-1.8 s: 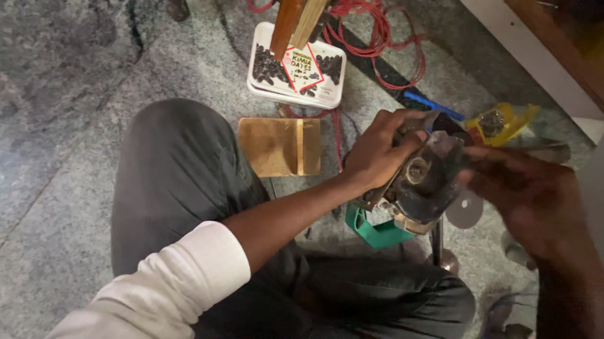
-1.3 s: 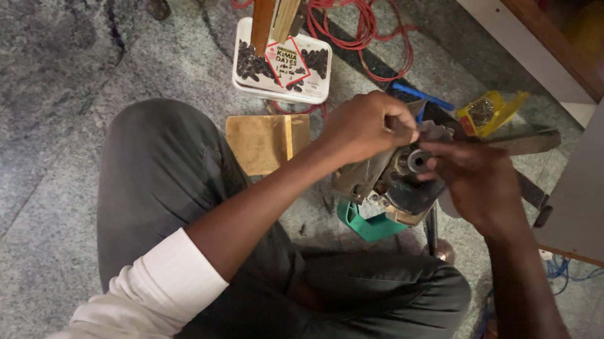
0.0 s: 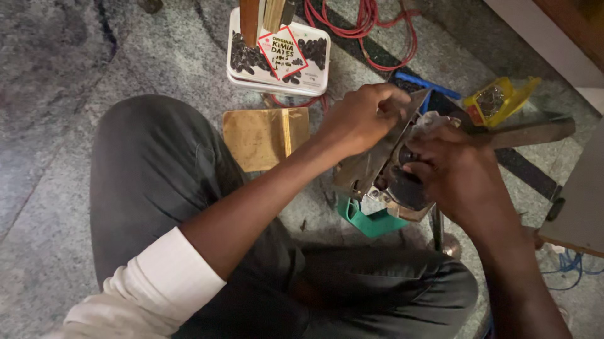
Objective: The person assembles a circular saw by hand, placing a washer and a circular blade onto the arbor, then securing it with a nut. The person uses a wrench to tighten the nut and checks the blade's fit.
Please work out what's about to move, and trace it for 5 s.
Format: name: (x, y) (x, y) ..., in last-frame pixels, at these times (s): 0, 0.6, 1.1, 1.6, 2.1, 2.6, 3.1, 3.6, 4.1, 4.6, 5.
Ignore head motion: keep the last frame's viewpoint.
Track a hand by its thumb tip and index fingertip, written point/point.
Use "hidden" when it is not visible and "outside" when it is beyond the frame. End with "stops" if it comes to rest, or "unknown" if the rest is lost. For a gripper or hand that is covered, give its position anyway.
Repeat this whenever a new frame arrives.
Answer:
green and grey circular saw: (392, 171) (392, 166) (396, 166) (405, 156) (406, 156) (407, 156) stops
dark metal flange washer: (409, 153) (408, 151) (416, 156) (422, 150) (423, 148) (420, 151) (424, 148) (475, 137) (432, 150) (449, 148) (454, 146)
left hand: (396, 120)/(403, 105) (401, 123)/(401, 101) (395, 92)/(397, 83) (400, 136)/(390, 118) (401, 137)/(393, 119) (403, 137)/(393, 114) (403, 135)/(395, 118) (397, 130)/(392, 115) (398, 126)/(395, 119) (402, 121)/(395, 120) (401, 118)/(397, 118)
right hand: (405, 171)/(406, 145) (405, 167)/(407, 142) (417, 165)/(426, 136) (423, 162)/(428, 137) (419, 158)/(431, 140) (424, 163)/(422, 142) (416, 158)/(429, 146) (466, 154)/(464, 134) (430, 170)/(436, 133) (459, 158)/(455, 138) (464, 152)/(457, 133)

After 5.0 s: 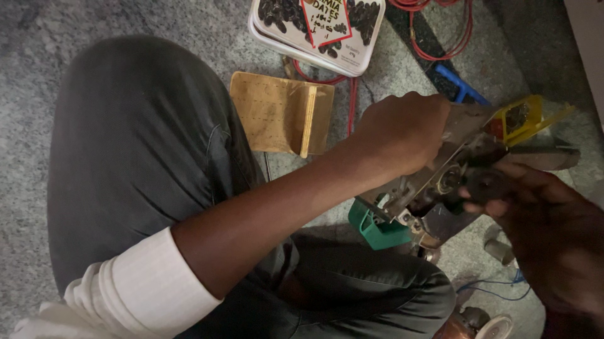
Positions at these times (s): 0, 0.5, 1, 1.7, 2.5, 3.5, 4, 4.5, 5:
green and grey circular saw: (434, 179) (430, 178) (432, 181) (426, 178) (423, 179) (418, 184) (420, 185) (420, 190) (458, 202)
dark metal flange washer: (485, 185) (453, 180) (453, 182) (449, 180) (451, 179) (450, 185) (487, 199) (486, 205) (544, 274)
left hand: (438, 134)/(431, 131) (435, 129)/(432, 129) (435, 132)/(436, 128) (419, 197)/(464, 104) (413, 192)/(428, 130) (409, 194)/(424, 135) (406, 200)/(423, 135) (412, 186)/(433, 117) (539, 259)/(533, 228)
right hand: (496, 196)/(493, 171) (455, 199)/(472, 168) (454, 200)/(463, 170) (449, 197)/(455, 172) (454, 198)/(459, 167) (441, 209)/(453, 168) (467, 214)/(493, 177) (472, 220)/(503, 177) (496, 291)/(572, 254)

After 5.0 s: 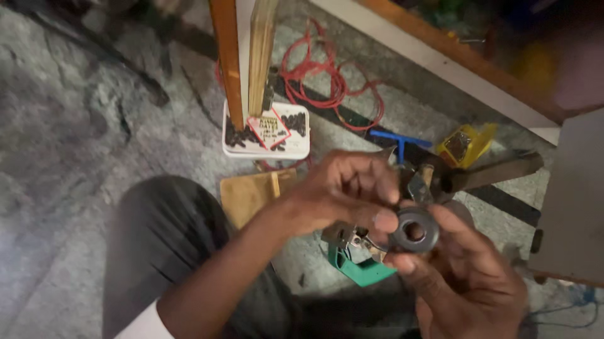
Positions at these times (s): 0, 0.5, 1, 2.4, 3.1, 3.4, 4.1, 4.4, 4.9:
dark metal flange washer: (414, 231) (428, 265) (444, 245) (417, 233) (461, 226) (435, 223) (423, 230) (419, 223) (421, 217)
left hand: (388, 220)/(387, 205) (395, 252)/(393, 227) (411, 250)/(425, 230) (392, 222)/(403, 231) (368, 197)/(376, 182) (384, 228)/(397, 208) (385, 229)/(389, 211) (383, 228)/(390, 215) (384, 224)/(385, 218)
right hand: (410, 258)/(432, 213) (423, 294)/(447, 239) (415, 259)/(467, 221) (407, 247)/(425, 212) (460, 239)/(465, 223) (441, 241)/(442, 212) (419, 239)/(421, 213) (410, 236)/(430, 208) (414, 230)/(435, 204)

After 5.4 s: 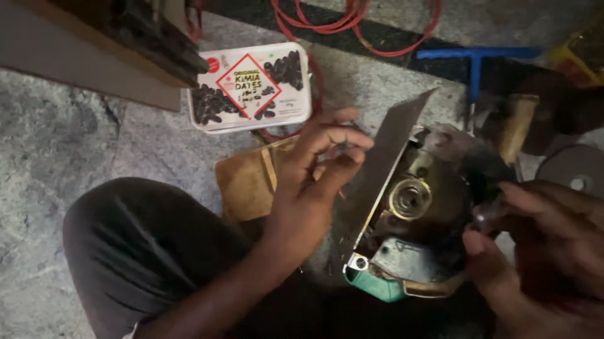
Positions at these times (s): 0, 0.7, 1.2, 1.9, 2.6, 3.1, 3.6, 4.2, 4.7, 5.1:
dark metal flange washer: (488, 216) (407, 201) (410, 199) (411, 204) (414, 202) (413, 202) (416, 205) (450, 226) (457, 269) (457, 269)
left hand: (359, 163)/(368, 148) (396, 197)/(398, 178) (399, 194)/(398, 180) (397, 225)/(413, 186) (396, 213)/(410, 180) (383, 205)/(414, 179) (405, 223)/(409, 181) (411, 240)/(426, 197) (383, 187)/(383, 120) (378, 180)/(374, 120)
right hand: (470, 231)/(502, 188) (406, 228)/(431, 176) (424, 237)/(449, 185) (421, 227)/(440, 200) (406, 228)/(437, 182) (405, 230)/(424, 220) (558, 219)/(561, 209) outside/(598, 213) outside (585, 256)/(587, 250)

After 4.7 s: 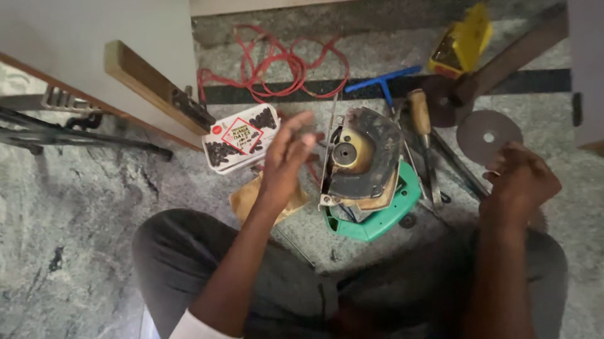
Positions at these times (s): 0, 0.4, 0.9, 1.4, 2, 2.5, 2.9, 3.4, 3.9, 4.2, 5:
dark metal flange washer: (344, 153) (344, 153) (349, 157) (351, 126) (349, 155) (349, 156) (349, 156) (349, 156) (349, 155) (349, 155) (345, 152)
left hand: (313, 140)/(308, 113) (316, 144)/(300, 111) (340, 163)/(363, 145) (357, 139)/(359, 109) (345, 173)/(348, 134) (347, 171)/(358, 142) (344, 166)/(367, 130) (337, 164)/(374, 118) (344, 167)/(370, 128) (344, 168)/(365, 133) (338, 170)/(351, 137)
right hand: (514, 150)/(508, 148) (490, 168)/(491, 164) (492, 169)/(489, 166) (489, 162)/(487, 166) (490, 167)/(487, 169) (490, 165)/(487, 165) (490, 167)/(484, 164) (487, 166)/(479, 163) stops

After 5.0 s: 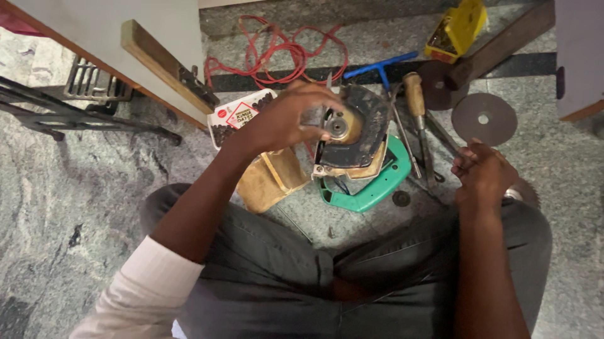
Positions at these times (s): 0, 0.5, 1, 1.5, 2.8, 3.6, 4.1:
dark metal flange washer: (337, 125) (342, 128) (346, 135) (346, 135) (338, 136) (355, 125) (355, 125)
left hand: (330, 142)/(342, 111) (329, 143)/(339, 117) (313, 122)/(316, 97) (311, 120)/(314, 99) (322, 154)/(333, 125) (311, 215)/(321, 203) (328, 227)/(328, 224)
right hand: (478, 143)/(473, 140) (480, 145)/(480, 146) (437, 210)/(434, 232) (444, 216)/(437, 230) (396, 205)/(398, 188) (432, 177)/(428, 176) (504, 163)/(500, 165)

